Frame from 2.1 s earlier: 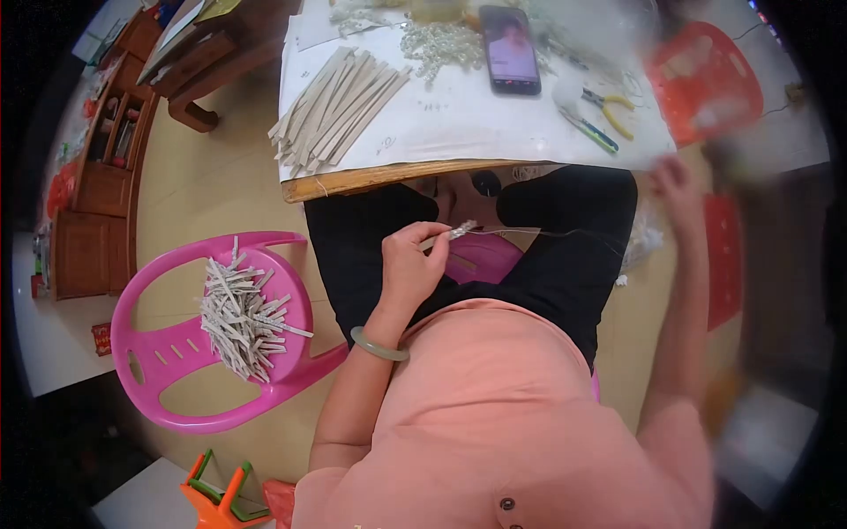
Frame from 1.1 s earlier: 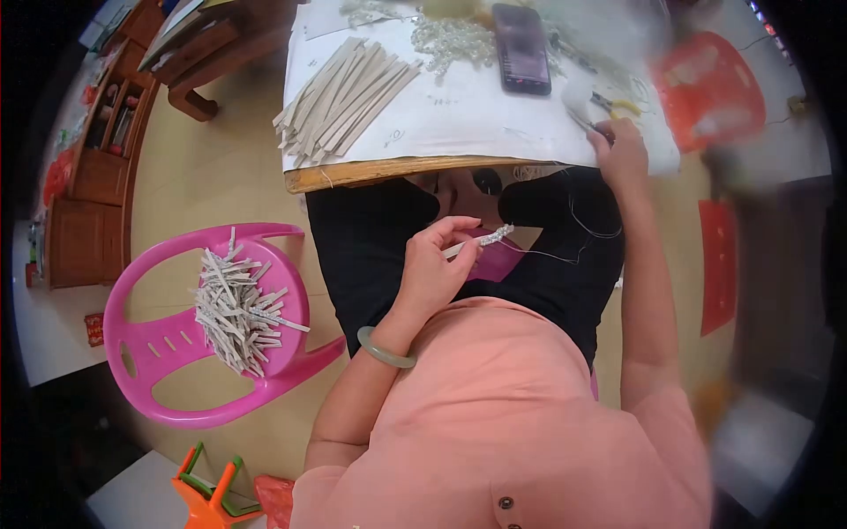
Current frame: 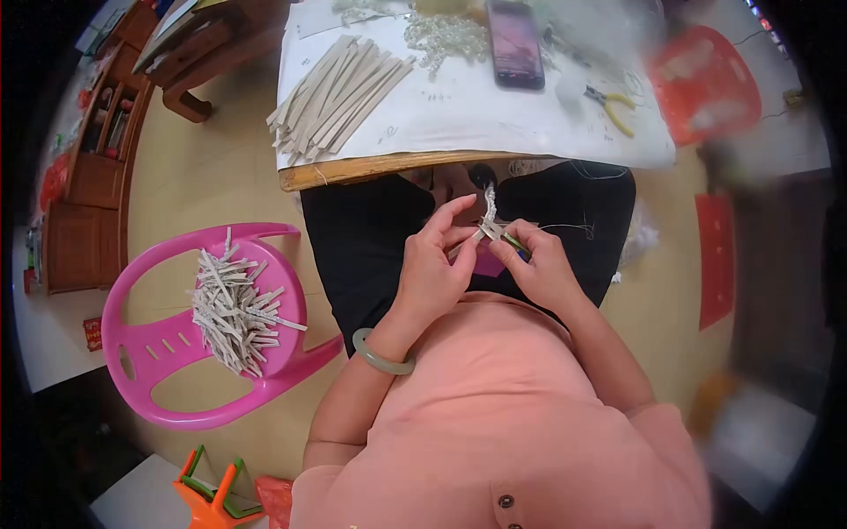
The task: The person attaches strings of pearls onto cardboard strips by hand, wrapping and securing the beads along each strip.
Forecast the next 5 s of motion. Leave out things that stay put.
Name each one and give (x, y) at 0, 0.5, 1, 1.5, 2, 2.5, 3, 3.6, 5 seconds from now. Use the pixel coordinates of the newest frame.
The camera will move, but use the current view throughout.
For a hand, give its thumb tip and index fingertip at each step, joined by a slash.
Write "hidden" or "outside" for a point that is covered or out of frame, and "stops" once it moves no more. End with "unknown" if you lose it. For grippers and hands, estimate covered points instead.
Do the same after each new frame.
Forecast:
pearl-covered beige strip: (486, 222) (485, 228) (479, 229) (481, 234) (466, 235) (173, 282) (180, 320) hidden hidden
green and blue thread snips: (508, 239) (499, 236) (605, 140) (610, 136) stops
needle with white thread: (582, 226) (580, 201) (570, 212) (560, 223) (552, 232) hidden hidden hidden hidden
left hand: (472, 238)/(472, 200) (474, 242)/(471, 194) (463, 239)/(466, 203) (467, 242)/(473, 218) (450, 239)/(460, 219) (175, 306)/(170, 302) (183, 322)/(177, 321) (221, 247)/(212, 232) (628, 411)/(644, 404)
right hand: (495, 245)/(504, 247) (492, 237)/(493, 249) (596, 145)/(601, 157) (564, 130)/(570, 113) (507, 124)/(516, 124) (517, 124)/(515, 119) (514, 123)/(514, 121) stops

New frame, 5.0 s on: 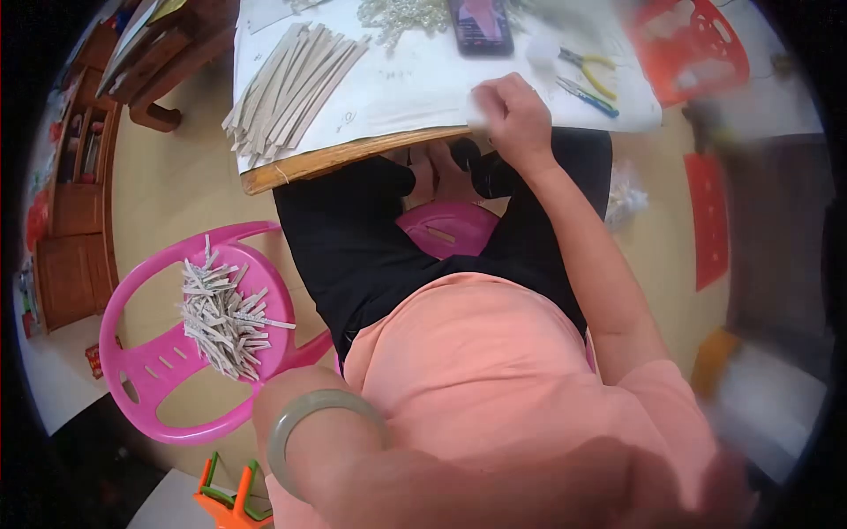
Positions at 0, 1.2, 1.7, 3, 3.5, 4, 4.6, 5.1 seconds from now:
beige cardboard strip: hidden (351, 48) (411, 123) (413, 138) (405, 143) (360, 115) (365, 126) (401, 152)
needle with white thread: hidden hidden (466, 91) (433, 116) (434, 117) hidden hidden (445, 72)
left hand: (620, 421)/(637, 416) (341, 58)/(340, 55) (415, 110)/(417, 105) (421, 119)/(419, 114) (424, 126)/(420, 120) (406, 94)/(408, 80) (404, 107)/(407, 97) (441, 161)/(450, 150)
right hand: (482, 96)/(484, 95) (484, 89)/(487, 86) (481, 89)/(484, 85) (446, 116)/(442, 108) (446, 117)/(443, 113) (416, 74)/(418, 86) (423, 86)/(422, 86) (451, 53)/(452, 64)

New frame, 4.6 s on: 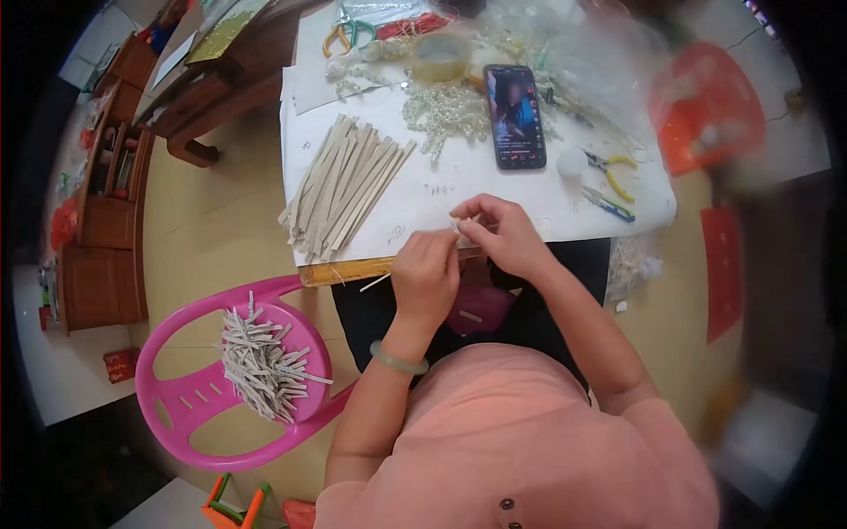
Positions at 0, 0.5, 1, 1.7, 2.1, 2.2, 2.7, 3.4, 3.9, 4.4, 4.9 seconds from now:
beige cardboard strip: (416, 257) (447, 296) (339, 291) (428, 262) (431, 259) (431, 259) (433, 261) (434, 262) (435, 262) (432, 261) (451, 267)
short string of pearls: hidden hidden hidden (429, 143) (443, 168) (448, 172) (448, 177) (452, 190) (456, 191) (456, 217) (454, 270)
needle with white thread: hidden (488, 235) (502, 248) hidden hidden hidden hidden hidden hidden hidden hidden
left hand: (449, 242)/(453, 236) (478, 303)/(486, 299) (295, 265)/(291, 240) (457, 239)/(462, 241) (458, 242)/(462, 242) (458, 243)/(461, 243) (458, 243)/(461, 243) (459, 245)/(462, 243) (459, 246)/(462, 244) (438, 241)/(444, 234) (450, 249)/(454, 242)
right hand: (466, 221)/(465, 218) (494, 218)/(494, 225) (687, 201)/(679, 201) (441, 169)/(441, 163) (469, 196)/(471, 192) (475, 190)/(478, 185) (468, 196)/(471, 191) (437, 167)/(441, 155) (440, 170)/(448, 160) (481, 214)/(490, 209) (461, 247)/(470, 244)

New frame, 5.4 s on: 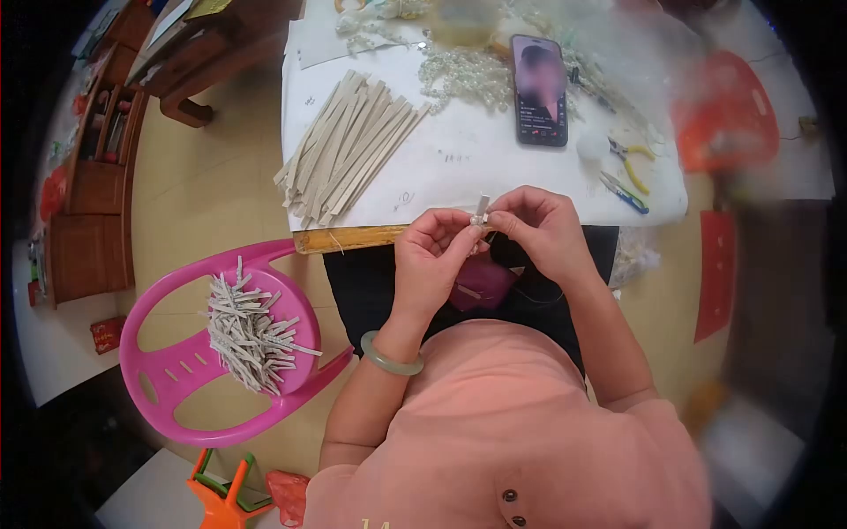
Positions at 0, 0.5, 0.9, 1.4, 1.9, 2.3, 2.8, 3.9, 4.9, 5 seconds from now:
beige cardboard strip: (468, 243) (466, 245) (458, 251) (459, 250) (462, 251) (462, 253) (463, 253) (448, 224) (413, 228) (433, 231)
short string of pearls: (476, 227) (472, 232) (470, 234) (469, 232) (468, 247) (463, 255) (472, 244) (460, 213) (416, 225) (438, 227)
needle with white thread: hidden hidden (540, 313) (542, 306) (545, 299) (540, 301) hidden hidden (511, 231) (495, 234)
left hand: (477, 228)/(474, 218) (473, 226)/(471, 220) (467, 221)/(467, 216) (465, 221)/(467, 210) (475, 230)/(476, 219) (472, 234)/(472, 224) (478, 235)/(476, 228) (468, 207)/(468, 203) (427, 216)/(424, 205) (448, 220)/(444, 209)
right hand: (493, 216)/(492, 212) (483, 216)/(485, 216) (489, 217)/(492, 213) (496, 223)/(491, 214) (499, 230)/(492, 222) (501, 237)/(493, 231) (489, 233)/(487, 229) (488, 209)/(490, 201) (599, 198)/(595, 192) (519, 210)/(514, 205)

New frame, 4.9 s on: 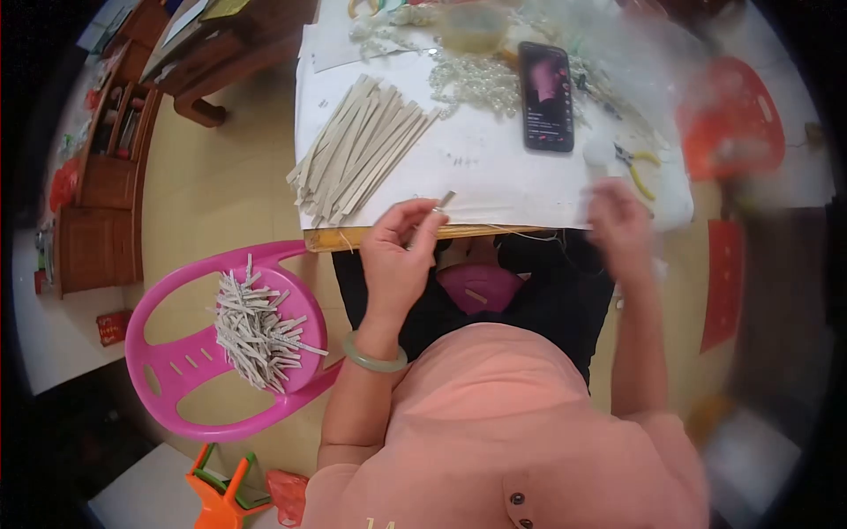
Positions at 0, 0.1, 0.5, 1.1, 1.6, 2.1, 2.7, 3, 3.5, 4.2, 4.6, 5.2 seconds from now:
beige cardboard strip: (421, 227) (441, 231) (452, 237) (451, 242) (433, 246) (418, 220) (426, 229) (465, 245) (469, 263) (351, 264) (430, 240) (447, 255)
short string of pearls: (423, 225) (445, 227) (455, 234) (456, 237) hidden hidden hidden (471, 243) (484, 258) (340, 252) (431, 231) (456, 244)
needle with white thread: (516, 233) (501, 235) (496, 255) (489, 247) hidden hidden hidden (479, 295) (472, 291) (529, 243) (541, 275) (531, 295)
left hand: (434, 216)/(432, 206) (455, 220)/(452, 210) (470, 227)/(465, 219) (472, 229)/(465, 222) (473, 230)/(469, 224) (462, 202)/(464, 196) (466, 215)/(468, 206) (468, 230)/(473, 214) (493, 262)/(496, 251) (328, 223)/(325, 203) (442, 232)/(431, 202) (463, 244)/(462, 222)
right hand: (603, 201)/(599, 195) (524, 212)/(519, 207) (494, 228)/(490, 223) (494, 227)/(492, 221) (486, 224)/(483, 222) (470, 180)/(472, 189) (483, 195)/(486, 191) (500, 217)/(485, 217) (502, 213)/(502, 218) (727, 222)/(723, 220) (542, 209)/(534, 206) (485, 215)/(478, 214)

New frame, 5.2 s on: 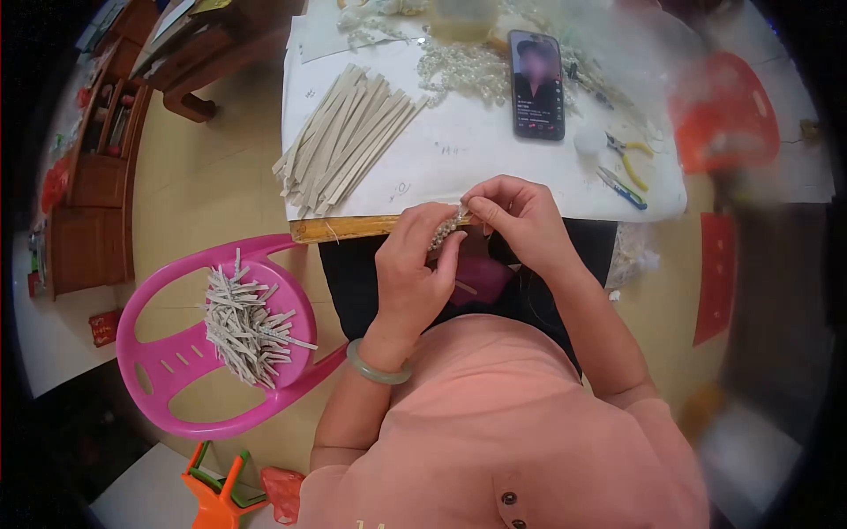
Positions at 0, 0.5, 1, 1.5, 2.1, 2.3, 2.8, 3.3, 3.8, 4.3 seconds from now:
beige cardboard strip: (434, 243) (431, 246) (441, 257) (443, 251) (446, 249) (443, 249) (439, 227) (431, 232) (448, 248) (455, 245)
short string of pearls: (443, 231) (435, 239) (442, 229) (447, 233) (452, 238) (448, 243) (453, 242) (457, 240) stops
needle with white thread: (521, 284) (523, 294) (472, 223) (474, 236) (486, 252) (488, 252) (511, 270) (523, 270) (503, 256) (503, 238)
left hand: (451, 232)/(450, 209) (447, 226)/(448, 213) (449, 224)/(443, 215) (455, 227)/(450, 216) (465, 232)/(464, 226) (464, 232)/(463, 224) (469, 209)/(472, 199) (465, 218)/(469, 209) (478, 228)/(478, 216) (486, 230)/(482, 223)
right hand: (473, 202)/(466, 202) (473, 206)/(466, 206) (486, 219)/(481, 214) (478, 227)/(479, 217) (480, 229)/(479, 224) (481, 224)/(482, 223) (480, 191)/(481, 198) (523, 200)/(514, 170) (496, 220)/(496, 212) (507, 198)/(508, 196)

